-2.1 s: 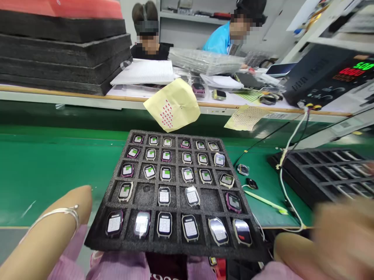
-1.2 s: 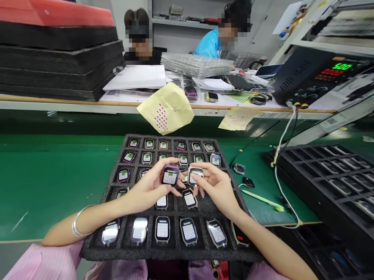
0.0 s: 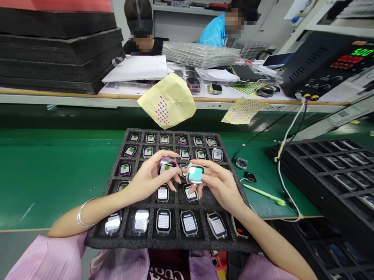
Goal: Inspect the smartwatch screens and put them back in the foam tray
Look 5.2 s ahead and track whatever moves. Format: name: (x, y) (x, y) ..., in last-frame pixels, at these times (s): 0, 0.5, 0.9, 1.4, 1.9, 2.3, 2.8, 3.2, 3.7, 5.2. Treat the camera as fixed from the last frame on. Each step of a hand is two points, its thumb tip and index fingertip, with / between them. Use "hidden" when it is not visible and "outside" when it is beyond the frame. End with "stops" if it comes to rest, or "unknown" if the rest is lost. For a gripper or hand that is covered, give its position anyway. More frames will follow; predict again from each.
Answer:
purple smartwatch: (168, 166) (168, 166) (164, 173) (140, 191) hidden hidden hidden hidden hidden (140, 192)
silver smartwatch: (196, 173) (195, 174) (204, 184) (209, 196) hidden hidden hidden hidden hidden (212, 195)
silver smartwatch: (162, 194) (162, 194) (162, 194) (162, 194) (163, 194) (165, 180) (160, 173) (164, 175) (165, 175) hidden
silver smartwatch: (191, 192) (191, 192) (191, 192) (191, 192) (190, 193) (194, 182) (186, 173) (191, 177) (191, 178) hidden
left hand: (177, 169)/(179, 157) (178, 180)/(179, 150) (172, 189)/(173, 156) (149, 198)/(150, 185) (163, 200)/(163, 189) (167, 190)/(171, 170) (164, 173)/(170, 162) (169, 175)/(174, 161) (167, 179)/(174, 158) unknown
right hand: (200, 175)/(192, 161) (193, 184)/(190, 161) (202, 193)/(198, 170) (205, 201)/(195, 188) (193, 201)/(187, 186) (193, 196)/(190, 170) (189, 173)/(184, 162) (193, 170)/(189, 166) (194, 176)/(189, 165) unknown

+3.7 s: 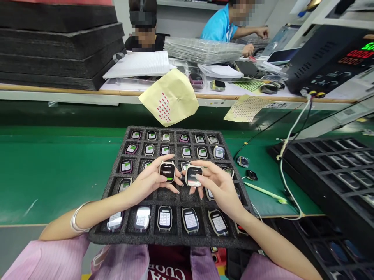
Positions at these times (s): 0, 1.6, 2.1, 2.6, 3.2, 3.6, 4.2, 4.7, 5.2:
silver smartwatch: (167, 172) hidden hidden (135, 139) (173, 165) (169, 165) stops
silver smartwatch: (194, 176) hidden hidden (208, 151) (206, 162) (200, 161) (201, 169) (196, 168) (194, 169)

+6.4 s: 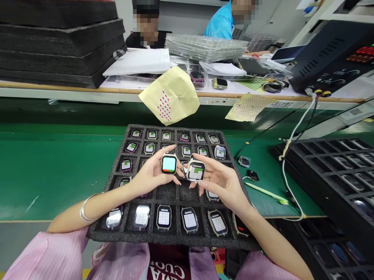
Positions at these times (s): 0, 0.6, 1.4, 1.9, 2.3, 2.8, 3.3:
silver smartwatch: (169, 163) (169, 171) (164, 193) stops
silver smartwatch: (196, 171) (190, 173) (189, 194) stops
silver smartwatch: (241, 224) (241, 224) (248, 230) (268, 246) (215, 204) (196, 192) (198, 182)
purple smartwatch: (115, 218) (115, 218) hidden hidden hidden (146, 189) (168, 178)
left hand: (179, 177)/(179, 146) (177, 184)/(180, 159) unknown
right hand: (198, 180)/(194, 154) (190, 184)/(185, 161) (247, 248)/(245, 223) (260, 261)/(258, 230) (201, 218)/(206, 188) (191, 196)/(190, 169) (196, 185)/(191, 163)

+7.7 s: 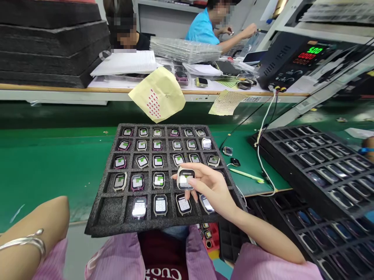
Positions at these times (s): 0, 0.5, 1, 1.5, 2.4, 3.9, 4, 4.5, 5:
silver smartwatch: (186, 179) (183, 178) (185, 177) (187, 175) (185, 179) (226, 198) hidden hidden hidden
purple smartwatch: hidden hidden (128, 178) (141, 173) (145, 173) (112, 213) (113, 213) (113, 215) (115, 217)
purple smartwatch: (139, 208) (139, 208) (139, 208) (139, 208) (139, 208) (139, 208) (139, 208) (138, 207) (154, 168)
silver smartwatch: (207, 203) (207, 203) (207, 203) (207, 203) (207, 203) (207, 203) (207, 203) (205, 203) (185, 186)
right hand: (186, 179)/(180, 165) (184, 187)/(179, 164) (187, 183)/(182, 161) (187, 180)/(184, 158) (191, 177)/(181, 164) (222, 209)/(209, 196) (216, 210)/(202, 196) (211, 206)/(200, 195) (185, 200)/(185, 175)

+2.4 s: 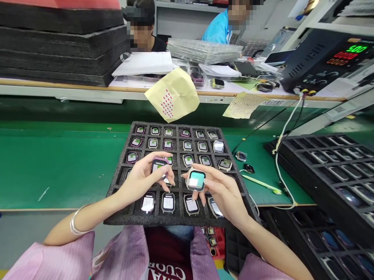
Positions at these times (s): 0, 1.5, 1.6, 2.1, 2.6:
silver smartwatch: (196, 180) (238, 205) hidden hidden hidden
purple smartwatch: (161, 169) (125, 204) (125, 204) (127, 206) (128, 207)
purple smartwatch: (148, 203) (148, 203) (148, 203) (148, 202) (167, 166)
silver smartwatch: (215, 206) (215, 206) (215, 206) (215, 207) (198, 185)
left hand: (169, 166)/(172, 154) (132, 210)/(136, 197) (142, 208)/(144, 201) (147, 207)/(151, 196) (167, 173)/(167, 160)
right hand: (203, 178)/(193, 164) (233, 216)/(220, 201) (226, 216)/(212, 200) (221, 212)/(209, 199) (195, 201)/(196, 176)

